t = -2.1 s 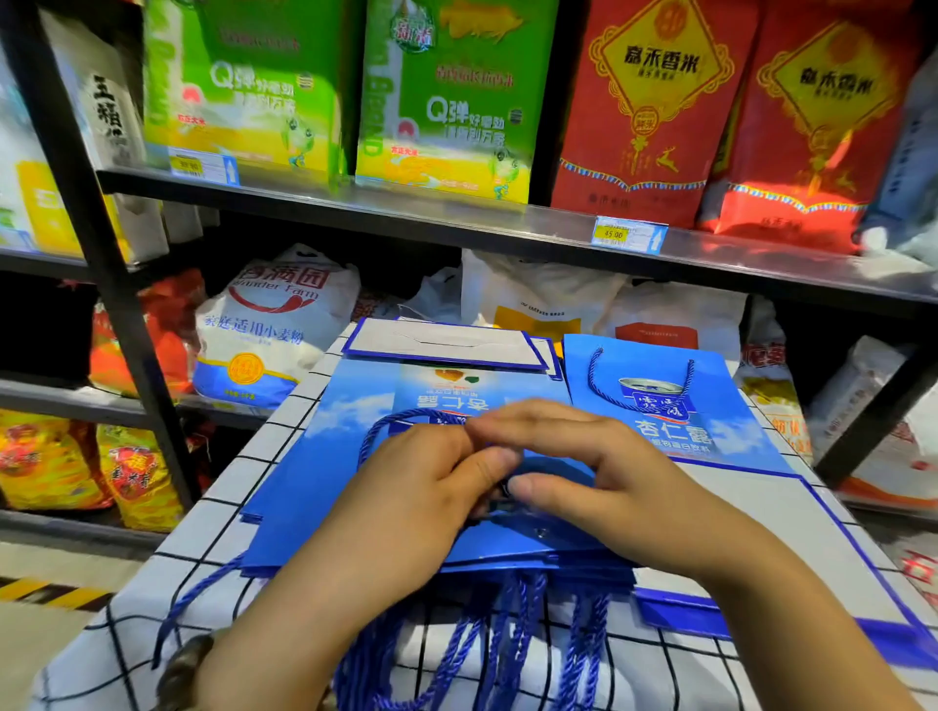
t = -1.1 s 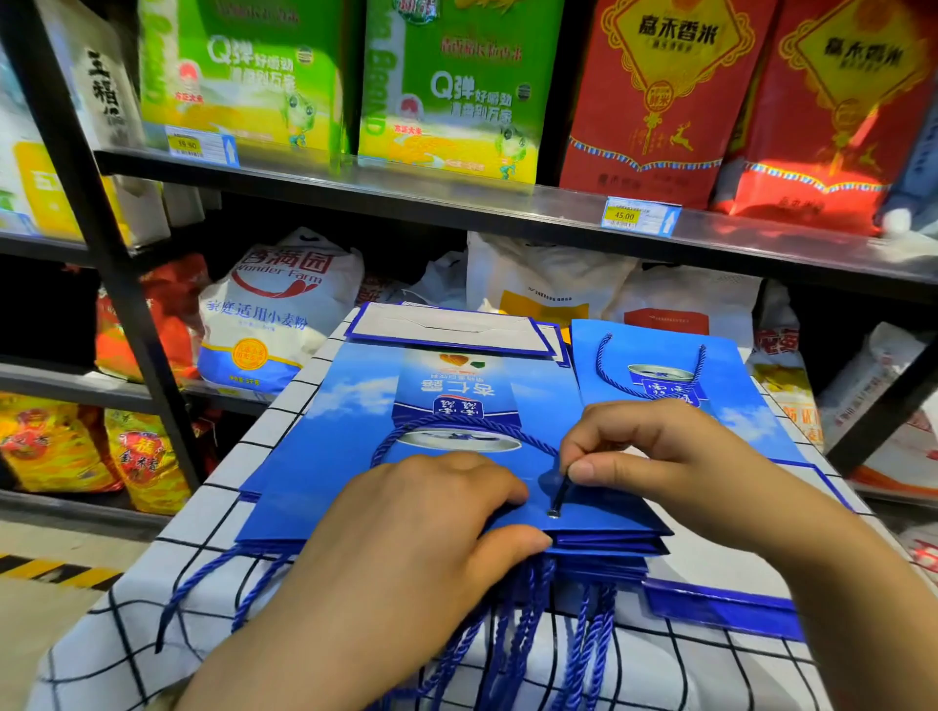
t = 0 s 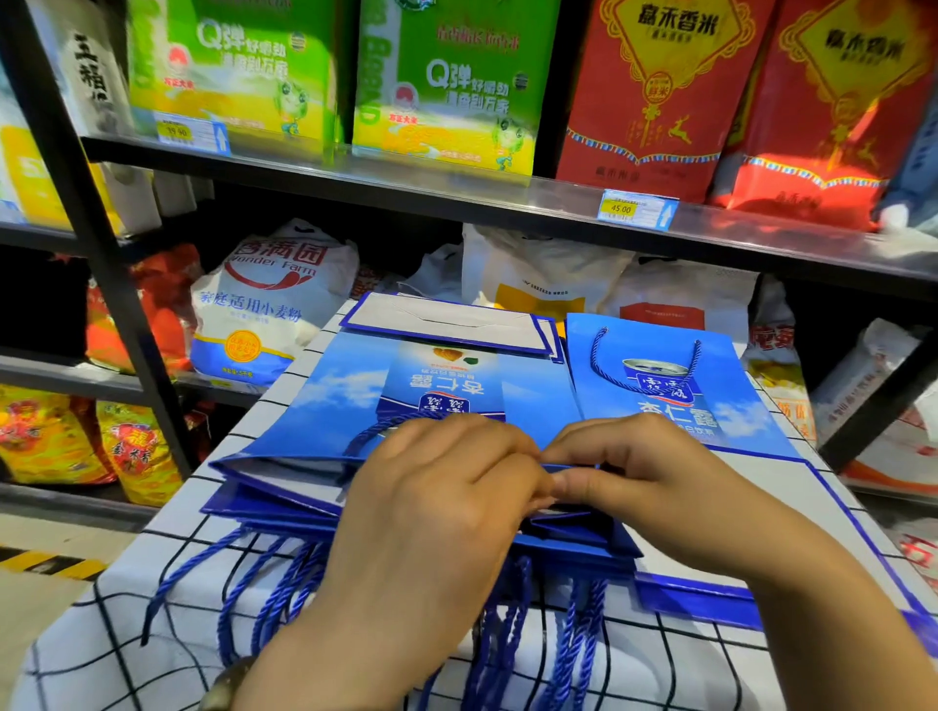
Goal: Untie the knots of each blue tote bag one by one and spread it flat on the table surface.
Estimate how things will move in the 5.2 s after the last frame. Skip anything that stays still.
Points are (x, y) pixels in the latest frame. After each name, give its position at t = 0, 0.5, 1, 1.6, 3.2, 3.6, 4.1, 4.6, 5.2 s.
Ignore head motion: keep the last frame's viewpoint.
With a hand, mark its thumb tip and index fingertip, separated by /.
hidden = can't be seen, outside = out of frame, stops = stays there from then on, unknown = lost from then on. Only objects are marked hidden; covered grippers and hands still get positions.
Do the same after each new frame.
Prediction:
blue paper tote bag with rope handles: (444, 396) (450, 392) (450, 402) (475, 333) (441, 377) (484, 378) (428, 371) (433, 369) (436, 379)
left hand: (549, 472)/(536, 487) (529, 488)/(508, 502) (536, 537)/(493, 515) (525, 378)/(507, 392) (469, 380)/(512, 378) (468, 262)/(490, 243) (521, 397)/(509, 441) (538, 410)/(519, 439) (523, 454)/(510, 447)
right hand: (535, 485)/(516, 501) (548, 494)/(514, 487) (579, 418)/(581, 449) (614, 395)/(617, 387) (438, 422)/(427, 439) (453, 404)/(465, 439) (557, 313)/(570, 332) (523, 404)/(520, 416) (520, 440)/(524, 453)

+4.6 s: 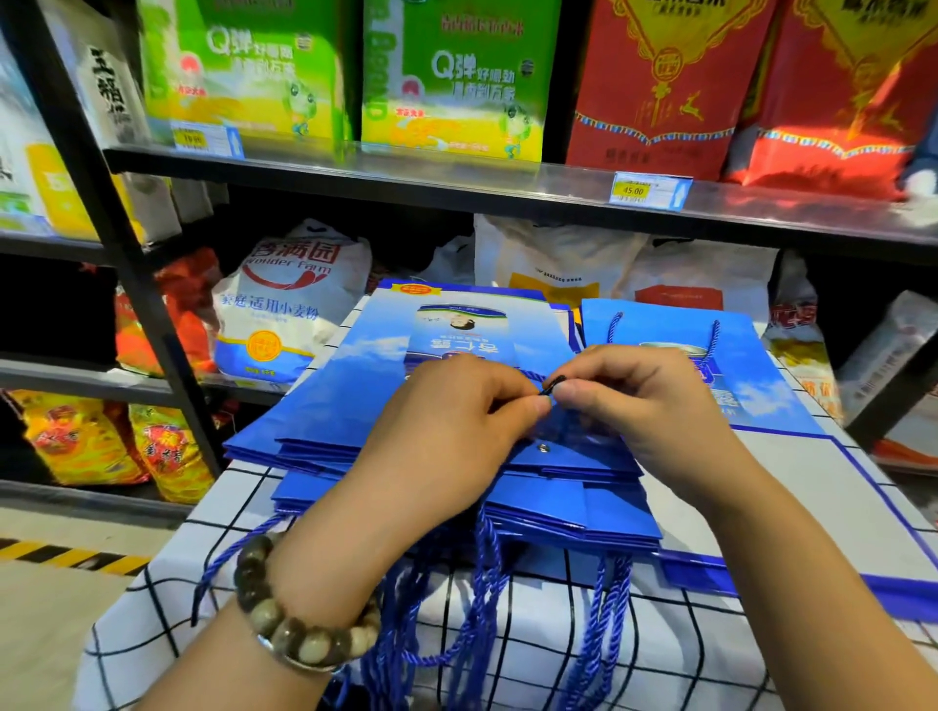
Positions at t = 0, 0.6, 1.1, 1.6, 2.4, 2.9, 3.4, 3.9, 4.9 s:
blue paper tote bag with rope handles: (454, 356) (457, 366) (459, 345) (462, 362) (461, 356) (493, 252) (476, 4) (699, 296) (701, 433)
left hand: (559, 392)/(540, 421) (545, 435)/(531, 430) (560, 389)/(511, 420) (549, 418)/(541, 434) (543, 399)/(525, 379) (399, 274)/(315, 168) outside (583, 188)/(580, 140) (695, 422)/(668, 370)
right hand: (543, 387)/(541, 397) (541, 422)/(546, 435) (547, 422)/(529, 432) (547, 417)/(526, 417) (553, 489)/(515, 409) (649, 251)/(656, 210) (590, 144)/(634, 116) (754, 228)/(777, 216) (708, 400)/(716, 369)

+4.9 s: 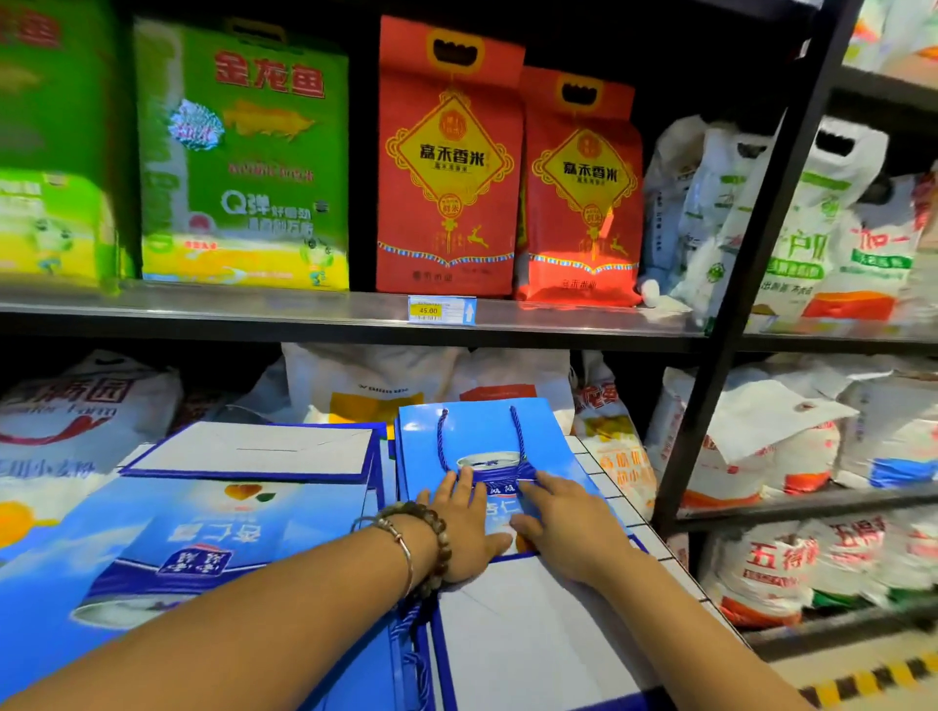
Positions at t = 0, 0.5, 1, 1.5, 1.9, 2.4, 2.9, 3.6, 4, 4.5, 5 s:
blue paper tote bag with rope handles: (513, 542) (512, 555) (536, 532) stops
blue paper tote bag with rope handles: (213, 550) (213, 550) (213, 550) (210, 568) (183, 575) (160, 591) (147, 604) (160, 586) (177, 588) (184, 587) (171, 581)
left hand: (506, 532)/(481, 478) (512, 534)/(487, 485) (232, 581)/(217, 553) outside/(308, 646) outside/(302, 653) (224, 586)/(211, 591) (119, 465)/(153, 516) (50, 664)/(21, 657) (80, 674)/(73, 683) (88, 649)/(87, 652) (101, 648)/(79, 709)
right hand: (512, 507)/(519, 470) (505, 531)/(519, 485) (273, 590)/(276, 532) (313, 708)/(310, 625) (273, 687)/(286, 676) (258, 655)/(265, 652) (116, 525)/(106, 598) (95, 623)/(133, 616) outside outside (95, 649)/(143, 632)

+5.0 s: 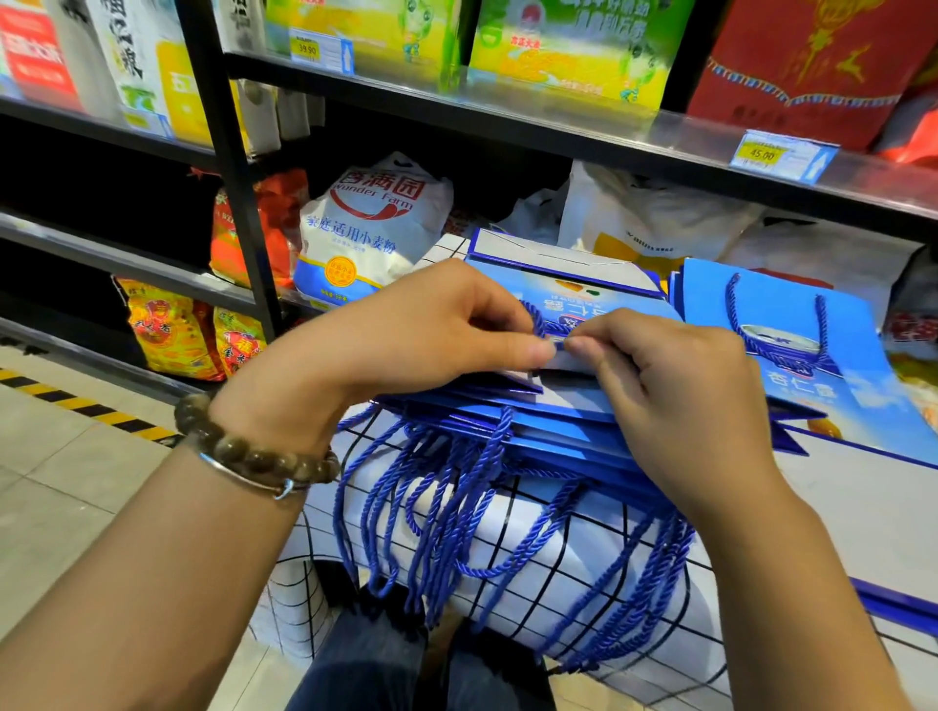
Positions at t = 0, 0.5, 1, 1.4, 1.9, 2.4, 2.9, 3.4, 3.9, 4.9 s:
blue paper tote bag with rope handles: (564, 320) (570, 313) (576, 325) (579, 332) (581, 334) (578, 323) (588, 334) (573, 295) (636, 88) (541, 294)
left hand: (555, 337)/(531, 372) (578, 342)/(548, 374) (565, 360)/(566, 376) (580, 353)/(572, 379) (576, 382)/(577, 366) (564, 360)/(551, 371) (550, 340)/(552, 317) (514, 229)/(485, 287) (737, 248)/(720, 75) (550, 429)/(587, 381)
right hand: (573, 332)/(565, 342) (551, 365)/(548, 361) (568, 384)/(574, 383) (573, 399)/(587, 396) (578, 404)/(594, 408) (578, 403)/(594, 404) (565, 394)/(571, 380) (600, 314)/(584, 316) (785, 117)/(769, 124) (564, 369)/(547, 346)

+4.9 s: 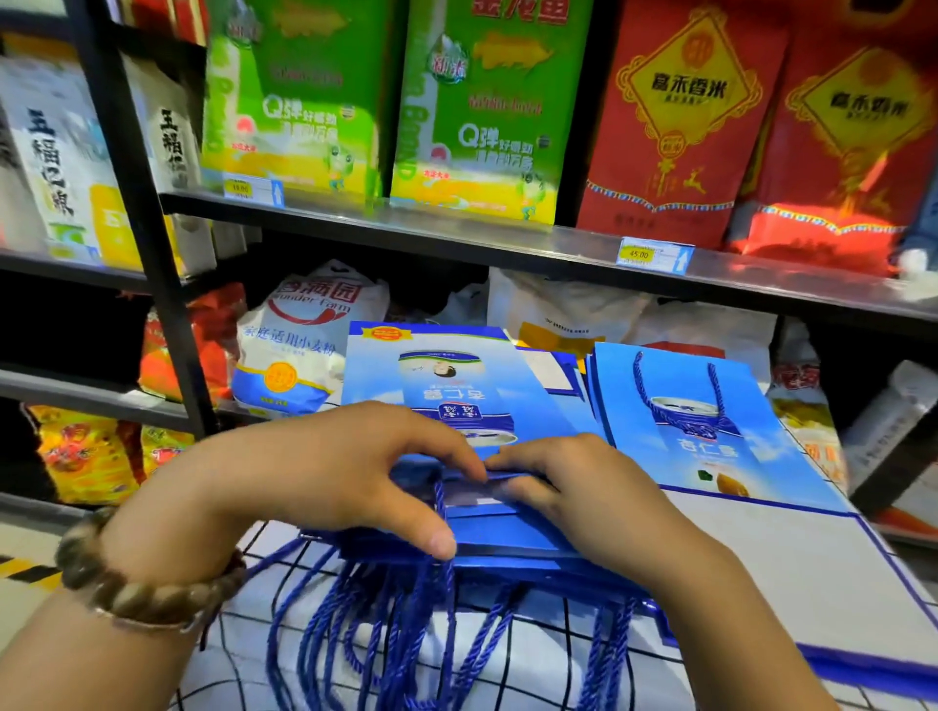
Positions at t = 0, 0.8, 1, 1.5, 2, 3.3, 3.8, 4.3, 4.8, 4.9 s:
blue paper tote bag with rope handles: (454, 408) (461, 409) (462, 410) (469, 410) (479, 418) (438, 391) (439, 397) (442, 404) (438, 397) (440, 394)
left hand: (468, 543)/(497, 490) (469, 369)/(462, 408) (480, 370)/(476, 408) (529, 444)/(489, 483) (533, 353)/(534, 366) (529, 425)/(505, 440) (522, 449)/(499, 477) (528, 489)/(488, 460) (515, 433)/(507, 419) (531, 426)/(514, 411)
right hand: (485, 472)/(470, 449) (486, 484)/(487, 508) (451, 483)/(471, 496) (513, 333)/(512, 359) (543, 430)/(560, 452) (540, 446)/(512, 408) (539, 441)/(509, 393) (525, 449)/(533, 461) (497, 504)/(480, 455) (505, 467)/(498, 441)

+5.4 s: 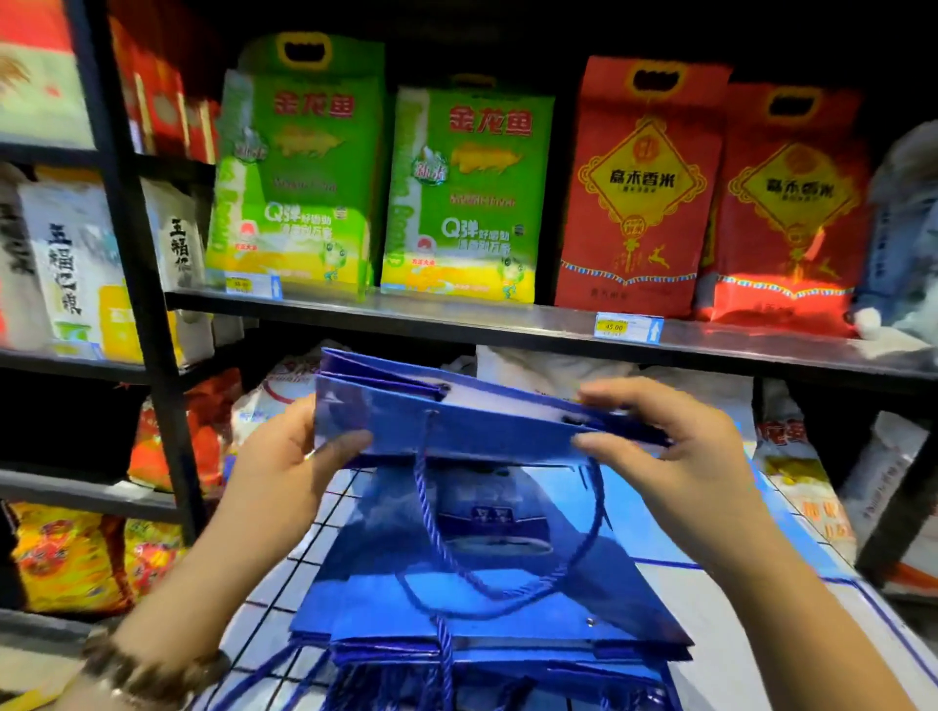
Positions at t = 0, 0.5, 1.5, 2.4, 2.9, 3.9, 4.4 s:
blue paper tote bag with rope handles: (476, 425) (449, 233) (701, 554) (695, 562) (710, 553) stops
blue paper tote bag with rope handles: (484, 535) (484, 535) (484, 535) (484, 535) (484, 535) (484, 535) (472, 497)
left hand: (390, 438)/(393, 418) (326, 110)/(310, 82) (639, 469)/(614, 423) (671, 521)/(651, 474) (712, 433)/(721, 404) (432, 572)/(456, 527) (455, 474)/(441, 509)
right hand: (567, 442)/(571, 396) (557, 248)/(602, 204) (719, 509)/(750, 499) (672, 510)/(681, 472) (663, 527)/(668, 486) (465, 570)/(466, 542) (438, 585)/(454, 601)

